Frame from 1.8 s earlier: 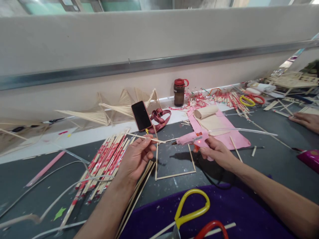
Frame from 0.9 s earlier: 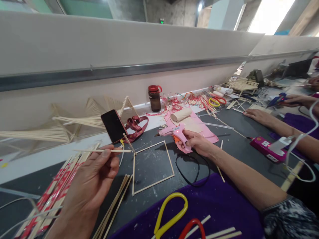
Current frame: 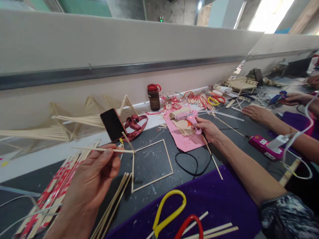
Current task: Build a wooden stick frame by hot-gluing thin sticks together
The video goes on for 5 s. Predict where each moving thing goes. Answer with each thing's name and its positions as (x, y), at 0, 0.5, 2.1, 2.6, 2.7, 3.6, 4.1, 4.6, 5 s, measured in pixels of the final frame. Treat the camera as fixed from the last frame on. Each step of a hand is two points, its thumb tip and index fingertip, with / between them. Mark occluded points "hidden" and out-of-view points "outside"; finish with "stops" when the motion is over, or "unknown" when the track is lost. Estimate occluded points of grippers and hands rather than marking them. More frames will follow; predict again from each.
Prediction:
pink hot glue gun: (189, 118) (187, 120) hidden (196, 126) stops
thin wooden stick: (105, 150) (107, 150) (84, 156) (150, 140) (150, 140) (154, 135) (155, 136) (157, 133) (156, 132)
left hand: (119, 153)/(116, 147) (123, 153)/(121, 149) (119, 156)/(114, 154) (161, 143)/(158, 142) (161, 142)/(159, 142) (163, 139)/(162, 138) (163, 139)/(163, 139) (164, 137)/(163, 137) (164, 137)/(164, 137)
right hand: (194, 127)/(193, 123) (195, 133)/(187, 125) (186, 109)/(178, 114) (172, 139)/(170, 140) (172, 139)/(169, 140) (170, 140)/(167, 141) (170, 141)/(168, 142) stops

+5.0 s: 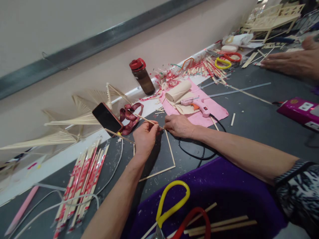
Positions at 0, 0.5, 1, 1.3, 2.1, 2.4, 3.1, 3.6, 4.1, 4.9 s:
thin wooden stick: (148, 120) (148, 120) (149, 120) (151, 121) (152, 119) (151, 119) (151, 118) (152, 118) stops
left hand: (158, 125)/(159, 124) (158, 124)/(159, 124) (159, 125)/(160, 124) (159, 125)/(159, 124) (161, 128)/(160, 125) (161, 130)/(161, 127) (162, 129)/(163, 129) stops

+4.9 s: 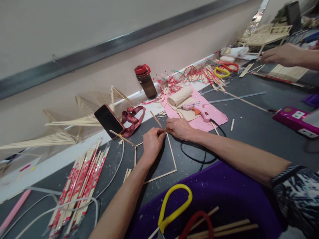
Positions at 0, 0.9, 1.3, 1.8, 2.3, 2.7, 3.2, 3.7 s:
thin wooden stick: (158, 121) (157, 121) (156, 122) (154, 124) (155, 124) (155, 124) (155, 124) (183, 118)
square wooden stick frame: (156, 158) (156, 158) (156, 158) (155, 159) (153, 159) (153, 159) (157, 156) (167, 151)
left hand: (164, 133)/(165, 133) (164, 133)/(164, 132) (161, 134)/(162, 134) (159, 136)/(160, 136) (154, 167)/(156, 166) (136, 186)/(139, 182) (146, 183)/(149, 181) (162, 165)/(165, 164)
right hand: (168, 129)/(167, 132) (168, 130)/(167, 132) (168, 131)/(167, 133) (167, 130)/(167, 132) (166, 129)/(164, 131) (169, 126)/(169, 131) (253, 50)/(247, 66) (238, 105)/(235, 110)

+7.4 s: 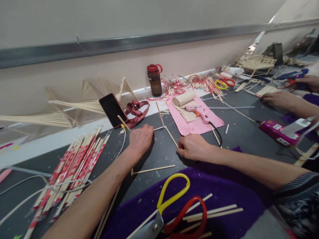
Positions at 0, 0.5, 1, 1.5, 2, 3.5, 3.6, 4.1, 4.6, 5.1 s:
pink hot glue gun: (199, 111) (199, 111) (199, 111) (199, 111) (199, 111) (197, 110) (198, 109) (203, 94) (176, 112) (176, 117)
left hand: (149, 132)/(149, 133) (147, 132)/(148, 133) (148, 132)/(148, 134) (145, 133)/(146, 135) (143, 134)/(145, 136) (155, 130)/(155, 128) (155, 130)/(156, 128) (155, 131)/(156, 129) (158, 130)/(157, 128) (158, 130)/(158, 129)
right hand: (178, 150)/(182, 150) (168, 123)/(169, 123) (174, 92)/(173, 92) (171, 118)/(170, 118) (170, 143)/(172, 143) (199, 115)/(204, 117) (199, 115)/(204, 117) (206, 102)/(205, 106) (181, 122)/(178, 116) (178, 121)/(177, 120)

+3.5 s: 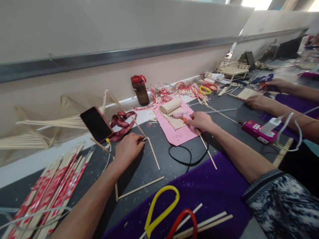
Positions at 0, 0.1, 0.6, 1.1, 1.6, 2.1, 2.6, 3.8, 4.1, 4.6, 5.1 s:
pink hot glue gun: (185, 117) (185, 116) (187, 102) (162, 122) (163, 127) (162, 127) (162, 127) (163, 127) (163, 127) (163, 126) (168, 118)
right hand: (187, 122)/(193, 123) (188, 122)/(193, 123) (191, 109)/(191, 113) (169, 132)/(165, 125) (166, 130)/(166, 129) (166, 131)/(169, 133) (165, 131)/(169, 132) (165, 132)/(169, 132) (165, 132)/(169, 133) (167, 129)/(167, 129) (169, 120)/(172, 124)

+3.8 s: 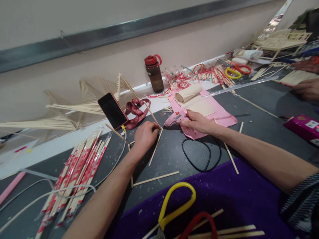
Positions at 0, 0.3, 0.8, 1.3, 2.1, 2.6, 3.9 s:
pink hot glue gun: (178, 117) (178, 117) (178, 115) (185, 106) (187, 106) (191, 109) (192, 111)
left hand: (156, 129)/(159, 129) (157, 129)/(159, 130) (157, 130)/(159, 130) (156, 129)/(159, 129) (153, 127)/(154, 125) (150, 132)/(152, 130) (159, 131)/(159, 130)
right hand: (181, 122)/(185, 123) (180, 122)/(185, 123) (182, 119)/(182, 119) (186, 109)/(189, 113) (190, 107)/(190, 112) (194, 110)/(200, 107) (168, 144)/(171, 138)

